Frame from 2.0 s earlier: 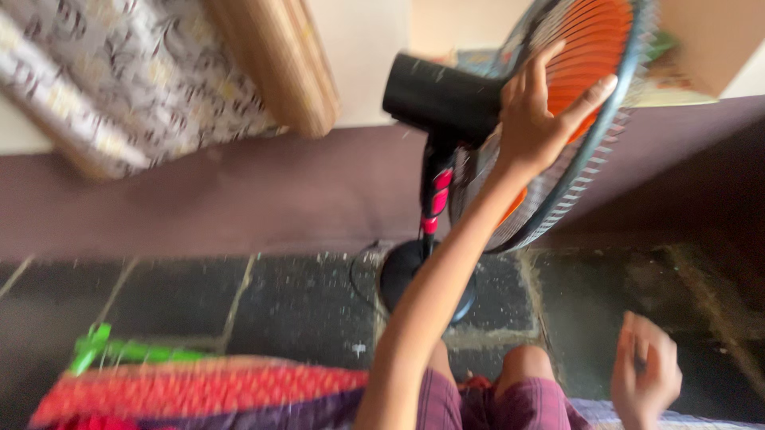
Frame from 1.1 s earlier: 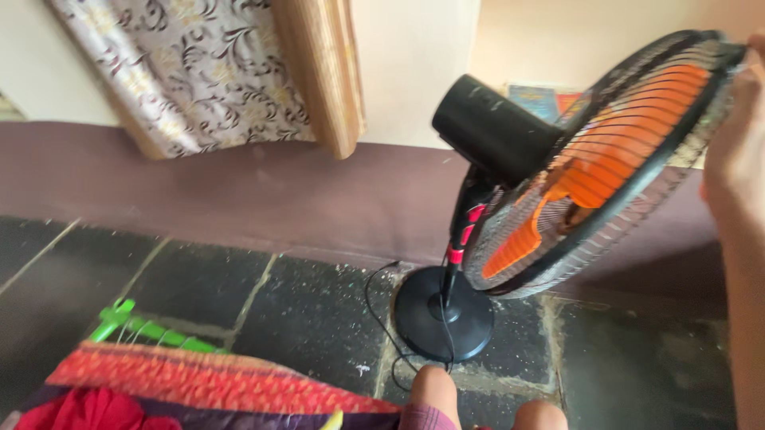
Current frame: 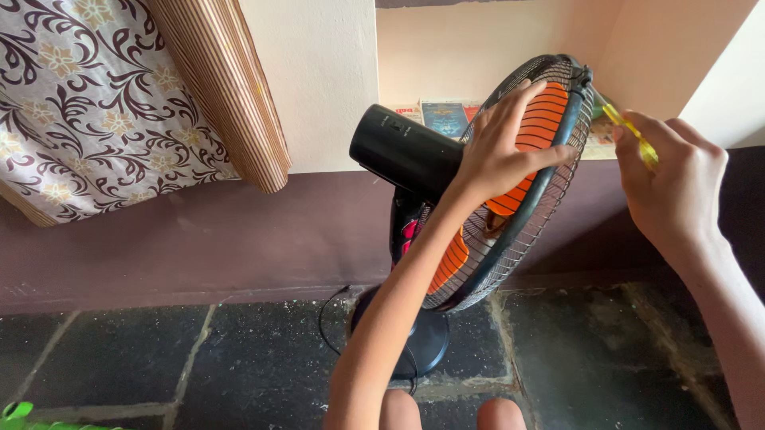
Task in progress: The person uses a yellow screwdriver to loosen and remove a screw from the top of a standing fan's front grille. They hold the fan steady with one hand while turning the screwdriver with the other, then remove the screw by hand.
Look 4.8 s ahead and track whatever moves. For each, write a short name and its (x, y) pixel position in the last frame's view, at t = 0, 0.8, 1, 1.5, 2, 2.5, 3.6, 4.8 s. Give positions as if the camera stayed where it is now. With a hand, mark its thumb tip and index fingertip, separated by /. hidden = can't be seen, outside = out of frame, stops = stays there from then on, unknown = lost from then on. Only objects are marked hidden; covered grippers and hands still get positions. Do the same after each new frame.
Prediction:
yellow screwdriver: (622, 124) (605, 109) (597, 106) (594, 91) (604, 84) (595, 88) (604, 101) (616, 88)
black standing fan with orange blades: (472, 197) (459, 187) (459, 183) (454, 184) (453, 188) (455, 188) (456, 189) (449, 186)
left hand: (570, 158)/(541, 85) (584, 147)/(535, 79) (588, 147)/(537, 80) (586, 153)/(533, 81) (586, 158)/(538, 86) (583, 149)/(534, 86) (584, 152)/(537, 89) (583, 161)/(543, 88)
right hand: (621, 131)/(629, 112) (584, 108)/(603, 95) (593, 110)/(604, 91) (593, 100)/(600, 93) (618, 76)/(596, 85) (602, 92)/(613, 100) (604, 108)/(619, 118) (624, 76)/(631, 91)

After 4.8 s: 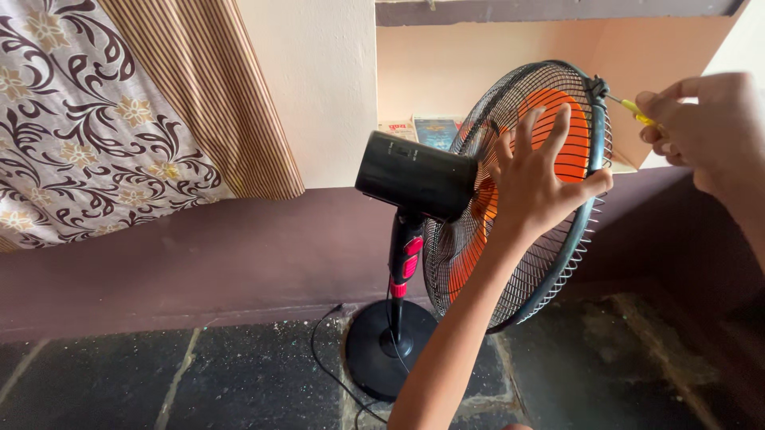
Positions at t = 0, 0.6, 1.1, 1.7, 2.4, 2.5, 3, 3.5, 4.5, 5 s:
yellow screwdriver: (635, 110) (626, 127) (622, 123) (627, 123) (624, 118) (621, 117) (617, 109) (625, 114) (616, 118) (619, 110)
right hand: (644, 99)/(649, 112) (617, 140)/(636, 127) (616, 135)/(634, 134) (621, 134)/(629, 126) (627, 127)/(621, 152) (626, 123)/(626, 153) (618, 132)/(640, 143) (631, 100)/(611, 124) (627, 115)/(613, 133) (620, 122)/(628, 142)

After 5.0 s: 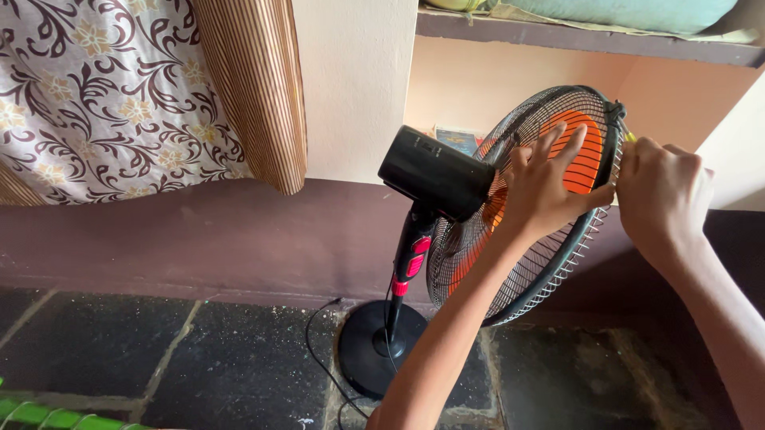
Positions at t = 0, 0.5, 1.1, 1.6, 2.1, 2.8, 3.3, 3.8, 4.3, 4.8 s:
yellow screwdriver: (630, 139) (632, 147) (635, 149) (631, 138) (642, 138) (631, 136) (645, 148) (632, 151) (629, 144) (634, 142)
right hand: (629, 149)/(635, 169) (631, 158)/(631, 152) (631, 153)/(631, 154) (641, 163)/(659, 142) (652, 148)/(655, 164) (637, 150)/(650, 176) (638, 160)/(648, 147) (640, 167)/(621, 171) (632, 161)/(618, 180) (632, 149)/(631, 158)

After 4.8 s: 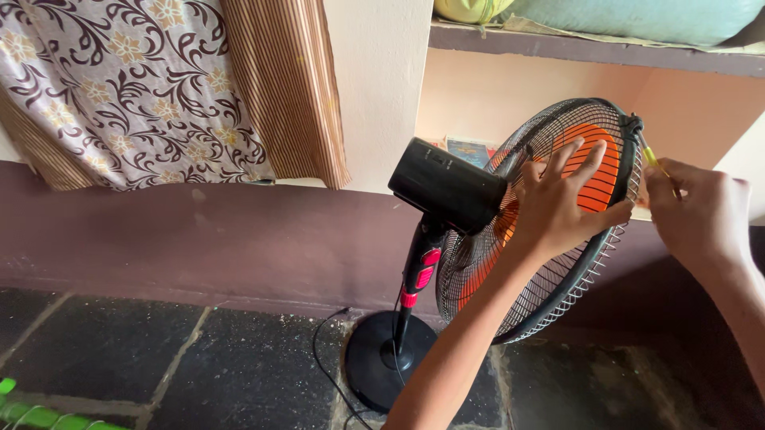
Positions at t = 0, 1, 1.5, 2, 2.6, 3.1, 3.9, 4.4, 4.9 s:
yellow screwdriver: (653, 159) (653, 151) (654, 151) (654, 151) (655, 148) (669, 158) (648, 159) stops
right hand: (651, 167)/(649, 175) (657, 153)/(652, 178) (667, 181)/(686, 160) (654, 187)/(683, 160) (659, 175)/(673, 170) (670, 185)/(674, 152) (650, 171)/(651, 180) (661, 177)/(666, 173) (656, 169)/(656, 179)

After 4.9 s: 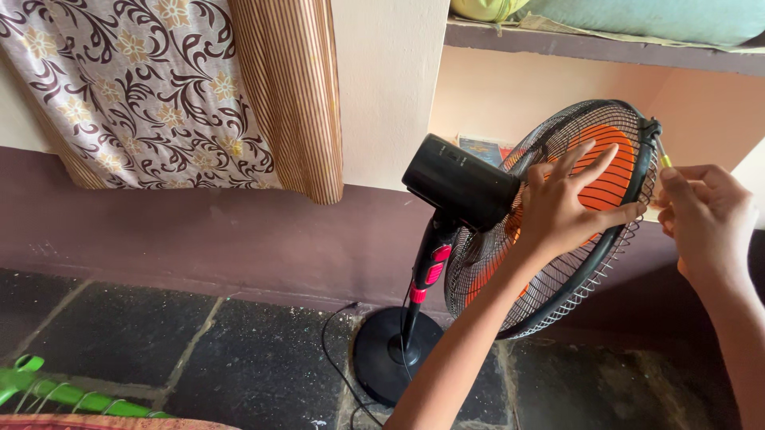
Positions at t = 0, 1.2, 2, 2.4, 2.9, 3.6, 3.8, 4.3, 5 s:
right hand: (667, 173)/(667, 183) (681, 185)/(694, 160) (657, 176)/(655, 183) (664, 168)/(667, 177) (690, 182)/(698, 146) (672, 178)/(677, 158) (671, 176)/(683, 160) (687, 187)/(695, 147) (677, 168)/(689, 145)

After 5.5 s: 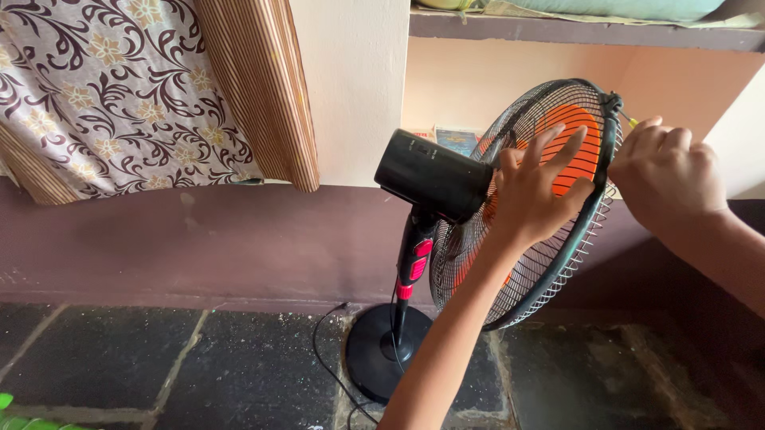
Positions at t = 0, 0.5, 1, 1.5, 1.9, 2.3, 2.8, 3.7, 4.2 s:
yellow screwdriver: (633, 123) (635, 130) (646, 138) (651, 148) (638, 150) (632, 144) (642, 134) stops
left hand: (588, 191)/(584, 137) (592, 177)/(583, 135) (595, 176)/(579, 136) (599, 176)/(582, 136) (598, 176)/(581, 137) (608, 206)/(580, 138) (602, 219)/(582, 141) (606, 211)/(587, 135) (607, 211)/(588, 136)
right hand: (649, 154)/(660, 128) (647, 144)/(655, 123) (652, 154)/(664, 152) (647, 160)/(668, 164) (632, 162)/(627, 185) (625, 155)/(617, 180) (640, 153)/(667, 167) (643, 144)/(654, 156) (641, 153)/(654, 142)

